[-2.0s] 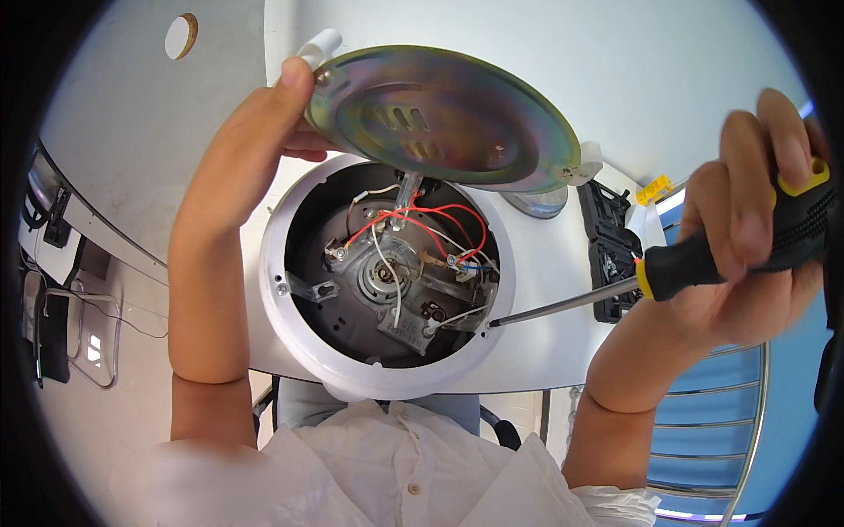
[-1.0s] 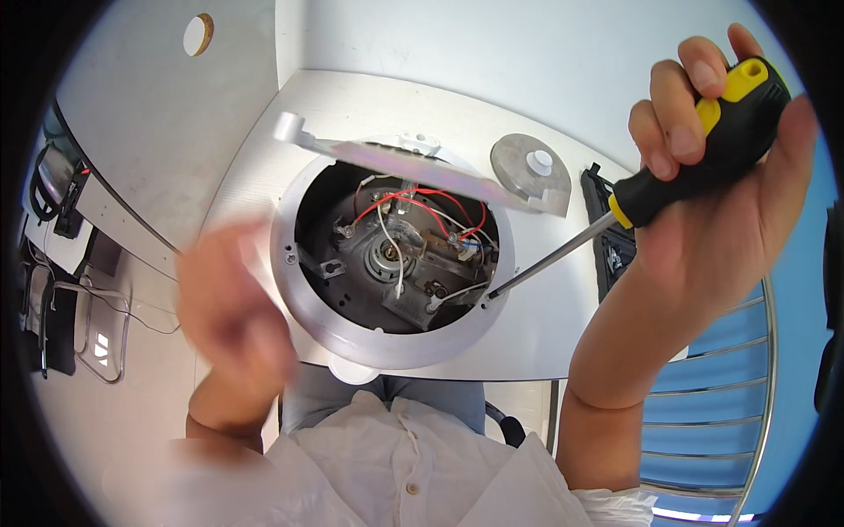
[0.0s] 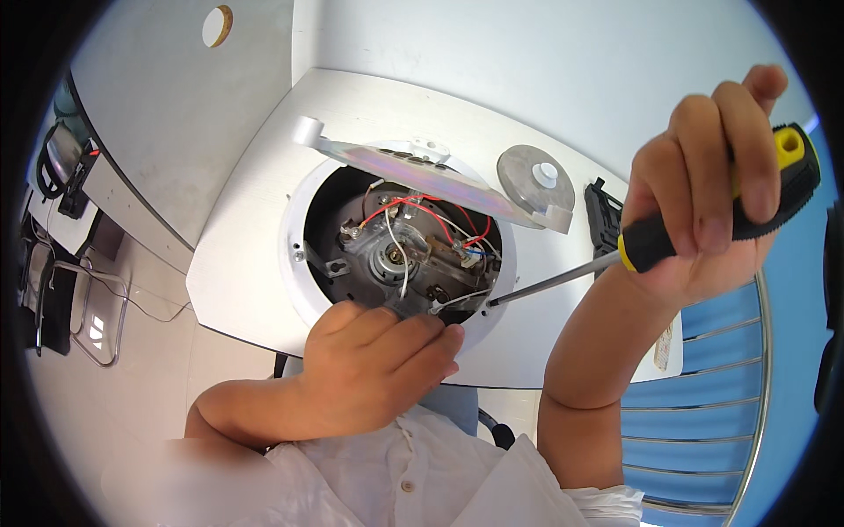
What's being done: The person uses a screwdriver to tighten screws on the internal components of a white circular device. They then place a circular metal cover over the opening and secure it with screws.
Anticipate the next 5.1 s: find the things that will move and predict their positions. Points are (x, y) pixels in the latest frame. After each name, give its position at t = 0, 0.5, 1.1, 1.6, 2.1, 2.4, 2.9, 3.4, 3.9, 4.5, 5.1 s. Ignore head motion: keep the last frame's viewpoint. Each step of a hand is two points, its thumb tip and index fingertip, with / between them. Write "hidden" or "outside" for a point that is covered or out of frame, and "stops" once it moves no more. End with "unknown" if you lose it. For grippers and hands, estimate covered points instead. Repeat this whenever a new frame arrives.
black and yellow screwdriver: (655, 240) (660, 220) (647, 212) (641, 218) (642, 216) (645, 218) (646, 219) (642, 224) (639, 229) (653, 220) (650, 217)
left hand: (438, 362)/(452, 333) (471, 328)/(476, 292) (460, 344)/(470, 310) (470, 342)/(469, 316) stops
right hand: (805, 189)/(761, 77) (810, 214)/(743, 61) (795, 200)/(735, 58) (793, 180)/(724, 54) (786, 174)/(708, 46) (799, 194)/(711, 56) (786, 209)/(730, 74) (793, 205)/(723, 53) (790, 225)/(734, 65) (795, 199)/(729, 76) (785, 197)/(753, 77)

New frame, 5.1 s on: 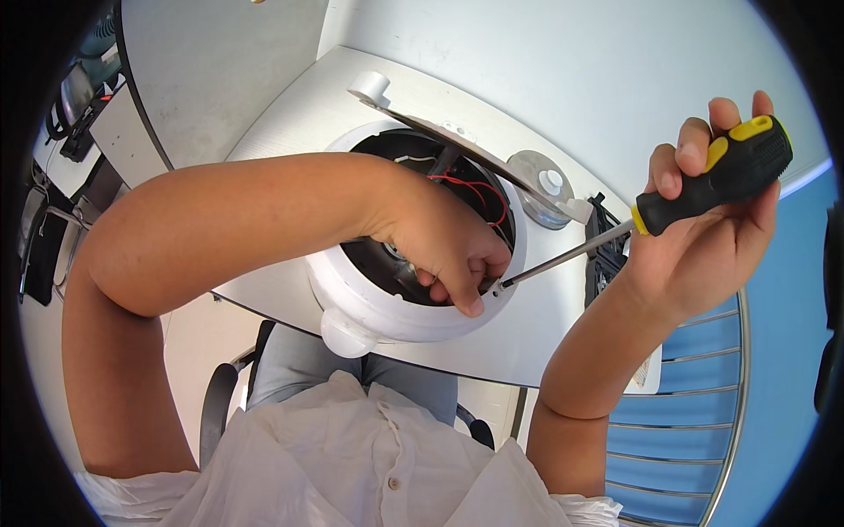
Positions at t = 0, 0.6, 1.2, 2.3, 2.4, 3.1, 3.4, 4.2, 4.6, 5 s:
black and yellow screwdriver: (659, 208) (661, 215) (655, 196) (663, 204) (665, 209) (673, 226) (667, 221) (667, 236) (667, 242) (663, 231)
right hand: (775, 201)/(755, 102) (788, 209)/(755, 102) (769, 172)/(733, 92) (779, 197)/(744, 102) (784, 211)/(753, 114) (801, 236)/(768, 133) (796, 227)/(759, 121) (802, 231)/(783, 107) (814, 226)/(794, 120) unknown

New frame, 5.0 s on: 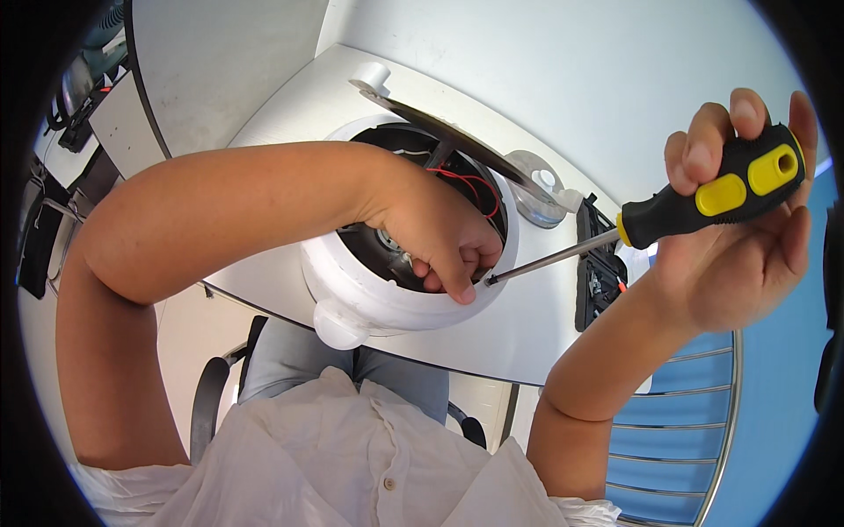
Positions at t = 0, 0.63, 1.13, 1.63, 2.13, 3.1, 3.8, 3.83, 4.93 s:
black and yellow screwdriver: (651, 220) (651, 219) (637, 201) (651, 221) (651, 224) (704, 221) (672, 176) (683, 171) (682, 202)
white round rice cooker: (409, 229) (406, 229) (403, 231) (409, 231) (411, 232) (421, 230) (420, 248) (422, 249) (422, 240)
left hand: (464, 308)/(469, 287) (463, 305)/(466, 286) (462, 305)/(465, 286) (462, 303)/(464, 285) (464, 305)/(466, 286) (456, 302)/(464, 285) (447, 290)/(445, 274) stops

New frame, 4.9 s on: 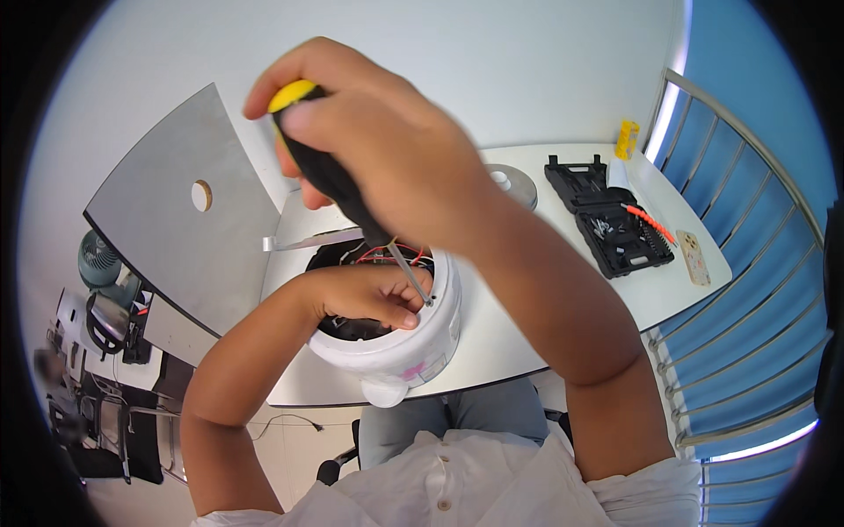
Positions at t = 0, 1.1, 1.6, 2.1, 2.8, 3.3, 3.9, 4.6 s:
black and yellow screwdriver: (353, 200) (387, 169) (390, 185) (382, 183) (395, 182) (463, 83) (434, 345) (503, 268)
left hand: (418, 326)/(423, 315) (423, 329)/(421, 319) (423, 331)/(427, 319) (420, 330)/(431, 313) (422, 327)/(424, 315) (432, 302)/(442, 278) (331, 341)/(330, 316) (394, 385)/(372, 348)
right hand: (284, 124)/(276, 118) (312, 120)/(315, 76) (372, 94)/(320, 64) (313, 105)/(297, 96) (313, 103)/(340, 80) outside (418, 359)/(404, 313) (492, 290)/(470, 263)

